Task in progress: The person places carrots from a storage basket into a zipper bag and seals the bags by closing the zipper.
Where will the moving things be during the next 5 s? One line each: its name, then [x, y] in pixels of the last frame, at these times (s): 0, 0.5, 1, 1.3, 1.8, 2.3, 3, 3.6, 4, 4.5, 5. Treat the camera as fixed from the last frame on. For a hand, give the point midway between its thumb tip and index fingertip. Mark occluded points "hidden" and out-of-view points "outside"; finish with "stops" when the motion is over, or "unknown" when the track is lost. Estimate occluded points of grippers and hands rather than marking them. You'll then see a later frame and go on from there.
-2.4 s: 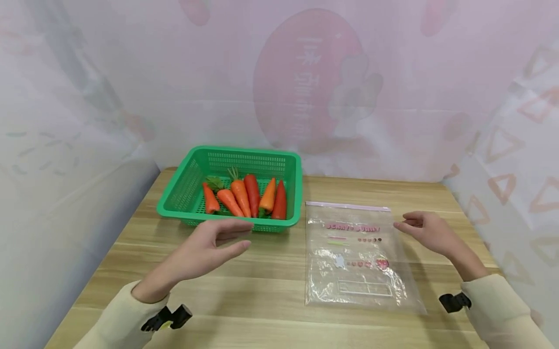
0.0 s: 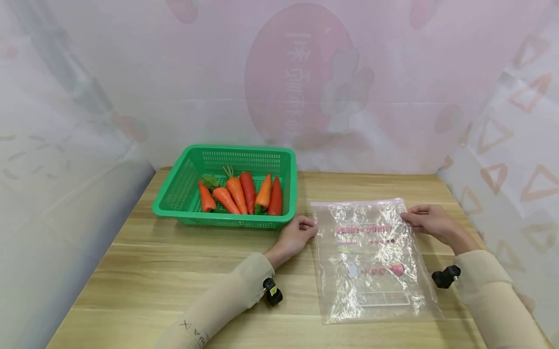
clear zipper bag with pink print: [370, 258] [378, 263] [368, 240] [359, 216] [364, 190] [366, 201] [366, 225] [357, 232] [363, 216] [357, 220] [343, 242]
left hand: [309, 228] [313, 235] [306, 211] [298, 191] [298, 172] [294, 192] [297, 226] [317, 254] [308, 228] [298, 225] [291, 254]
right hand: [392, 217] [400, 212] [407, 194] [406, 181] [415, 171] [418, 191] [414, 211] [410, 210] [412, 208] [411, 215] [396, 240]

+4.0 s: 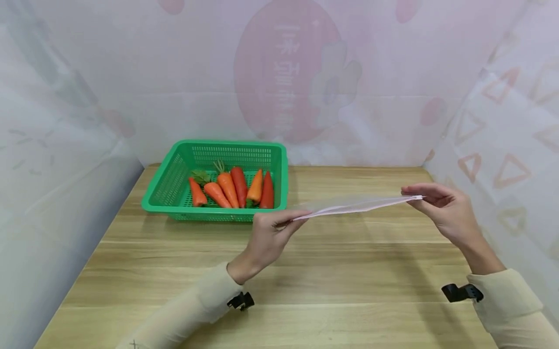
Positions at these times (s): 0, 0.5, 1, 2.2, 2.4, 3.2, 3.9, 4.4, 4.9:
clear zipper bag with pink print: [354, 205] [348, 208] [335, 231] [334, 231] [334, 233] [336, 225] [341, 224] [340, 224] [336, 219]
left hand: [301, 218] [291, 216] [285, 244] [315, 244] [314, 246] [326, 235] [318, 213] [311, 199] [316, 214]
right hand: [400, 196] [400, 203] [386, 227] [374, 223] [374, 223] [353, 241] [345, 255] [340, 271] unknown

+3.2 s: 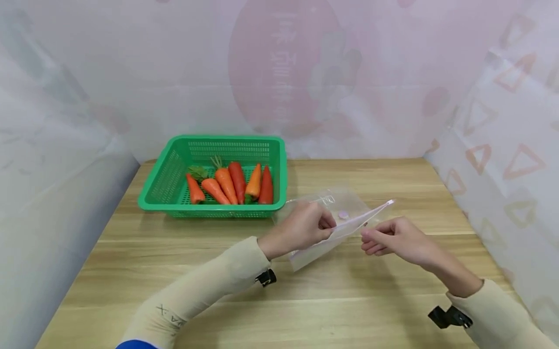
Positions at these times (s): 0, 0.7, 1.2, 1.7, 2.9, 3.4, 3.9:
clear zipper bag with pink print: [337, 221] [342, 220] [341, 220] [337, 215] [335, 218] [355, 224] [353, 226]
left hand: [327, 231] [318, 209] [312, 195] [316, 210] [311, 229] [294, 224] [291, 231]
right hand: [354, 237] [346, 250] [341, 266] unknown

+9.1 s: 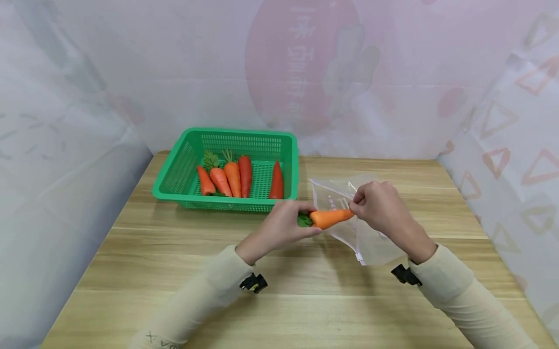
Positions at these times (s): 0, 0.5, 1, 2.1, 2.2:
light orange carrot with green leaves: [330, 218] [339, 218] [342, 224] [336, 225] [336, 225]
left hand: [313, 224] [325, 222] [328, 229] [291, 185] [286, 186]

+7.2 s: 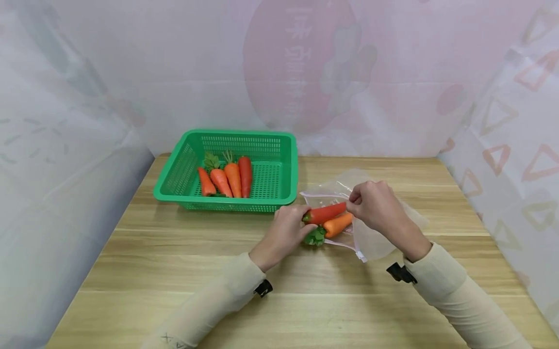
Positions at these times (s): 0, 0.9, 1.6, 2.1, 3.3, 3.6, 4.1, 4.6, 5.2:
slim orange-red carrot: [206, 183] [206, 183] [206, 183] hidden hidden [207, 174] [208, 172] [205, 159] [213, 153]
left hand: [309, 220] [313, 223] [292, 209] [228, 184] [207, 188] [204, 186] [198, 182] [191, 172] [191, 169]

